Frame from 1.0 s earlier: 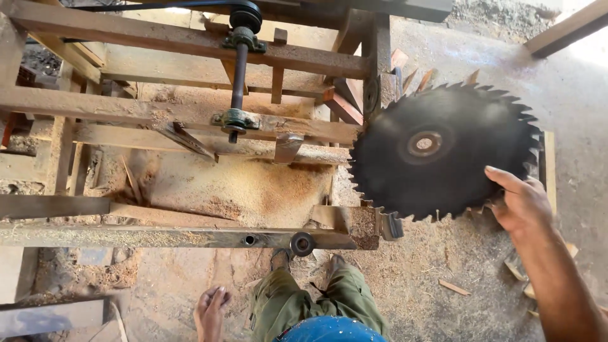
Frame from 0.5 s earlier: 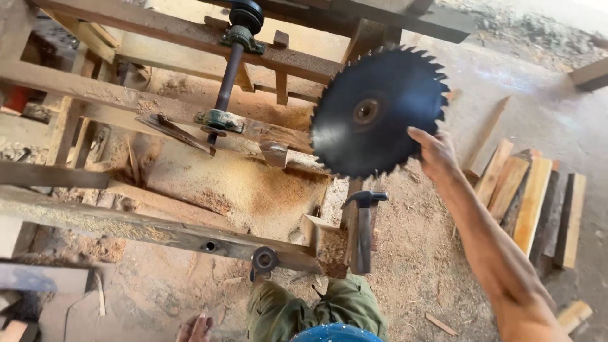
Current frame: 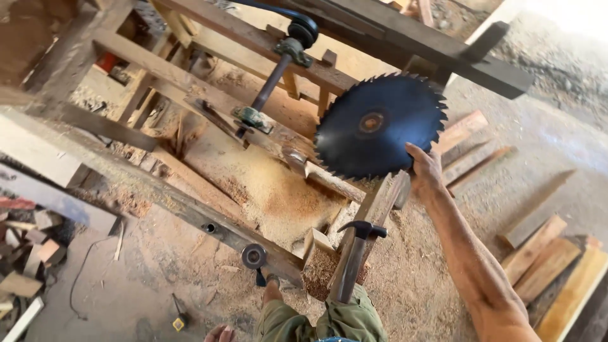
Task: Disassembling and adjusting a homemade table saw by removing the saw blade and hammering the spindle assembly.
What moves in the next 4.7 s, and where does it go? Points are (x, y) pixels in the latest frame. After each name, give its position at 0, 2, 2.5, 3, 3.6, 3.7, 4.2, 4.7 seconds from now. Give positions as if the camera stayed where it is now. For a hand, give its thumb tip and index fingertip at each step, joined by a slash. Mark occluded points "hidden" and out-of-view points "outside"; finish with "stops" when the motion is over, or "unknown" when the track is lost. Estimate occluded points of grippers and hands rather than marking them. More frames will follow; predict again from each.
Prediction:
black circular saw blade: (380, 126) (376, 141) stops
small thin metal ring: hidden hidden (193, 178) (203, 198) (212, 217) stops

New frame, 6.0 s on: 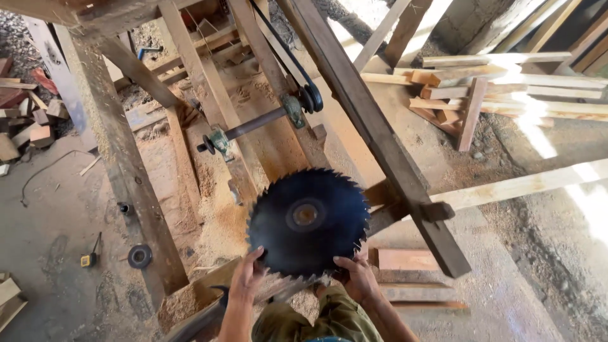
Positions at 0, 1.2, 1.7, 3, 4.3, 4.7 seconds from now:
black circular saw blade: (308, 222) (368, 96) (380, 116) (362, 86) stops
large metal flange disc: hidden (333, 250) (333, 250) (267, 300) outside (4, 255)
left hand: (264, 253)/(263, 251) (285, 315)/(281, 308) (301, 272)/(292, 263) (237, 292)/(267, 279) outside outside/(8, 243)
right hand: (341, 259)/(339, 254) (394, 103)/(398, 100) (414, 107)/(419, 107) (275, 306)/(279, 267) outside (7, 262)/(19, 251)

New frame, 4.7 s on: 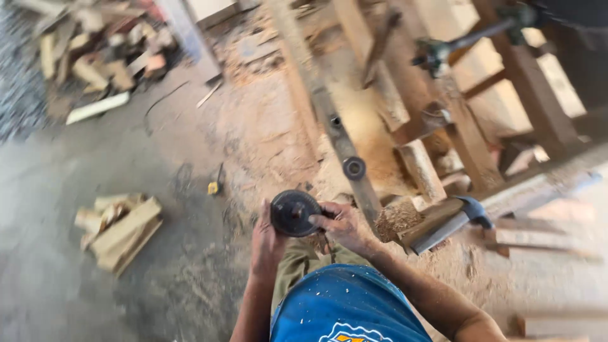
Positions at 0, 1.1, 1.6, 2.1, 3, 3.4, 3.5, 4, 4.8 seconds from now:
large metal flange disc: (295, 213) (414, 58) (413, 61) (422, 60) stops
thick round metal spacer washer: (353, 168) (353, 168) (353, 168) (353, 168) (354, 163) (384, 95) (396, 73) (408, 72) (413, 64)
dark hex nut: (335, 121) (335, 121) (335, 121) (335, 121) (334, 125) (324, 103) (317, 94) (309, 93) (345, 80)
left hand: (278, 216)/(282, 203) (273, 115)/(273, 120) (293, 111)/(293, 114) (328, 118)/(331, 105) (330, 131)/(343, 120) (326, 109)/(332, 100) (319, 101)/(326, 93) (310, 98)/(315, 90) (350, 78)/(351, 78)
right hand: (314, 217)/(309, 208) (414, 73)/(415, 77) (412, 77)/(412, 85) (424, 76)/(427, 79) (345, 167)/(358, 149) (395, 90)/(392, 97) (407, 75)/(398, 79) (415, 74)/(407, 75) (442, 101)/(447, 103)

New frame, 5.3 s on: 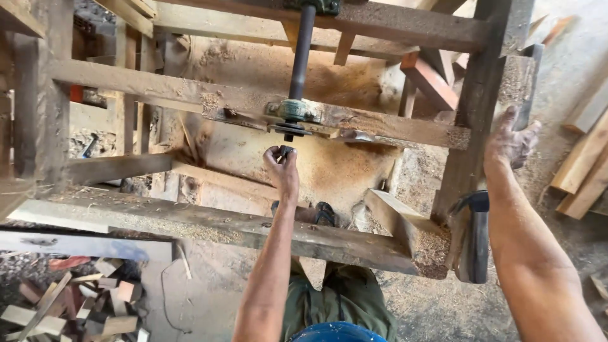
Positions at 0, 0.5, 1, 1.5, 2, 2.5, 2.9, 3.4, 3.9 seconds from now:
left hand: (295, 154)/(279, 150) (291, 146)/(278, 147) (289, 146)/(279, 144) (276, 144)/(283, 143) (270, 146)/(291, 143) (288, 151)/(297, 151) (288, 151)/(297, 155) (282, 147)/(284, 149) (281, 153)/(293, 152)

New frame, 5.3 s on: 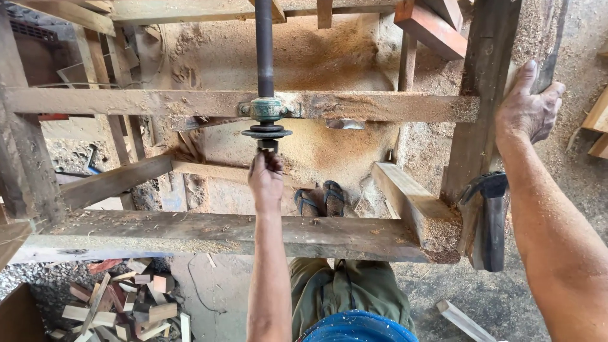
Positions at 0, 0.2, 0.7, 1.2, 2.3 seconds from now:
right hand: (526, 61)/(543, 88) (524, 62)/(545, 88) (525, 62)/(543, 86) (527, 65)/(550, 86) (529, 72)/(557, 88)

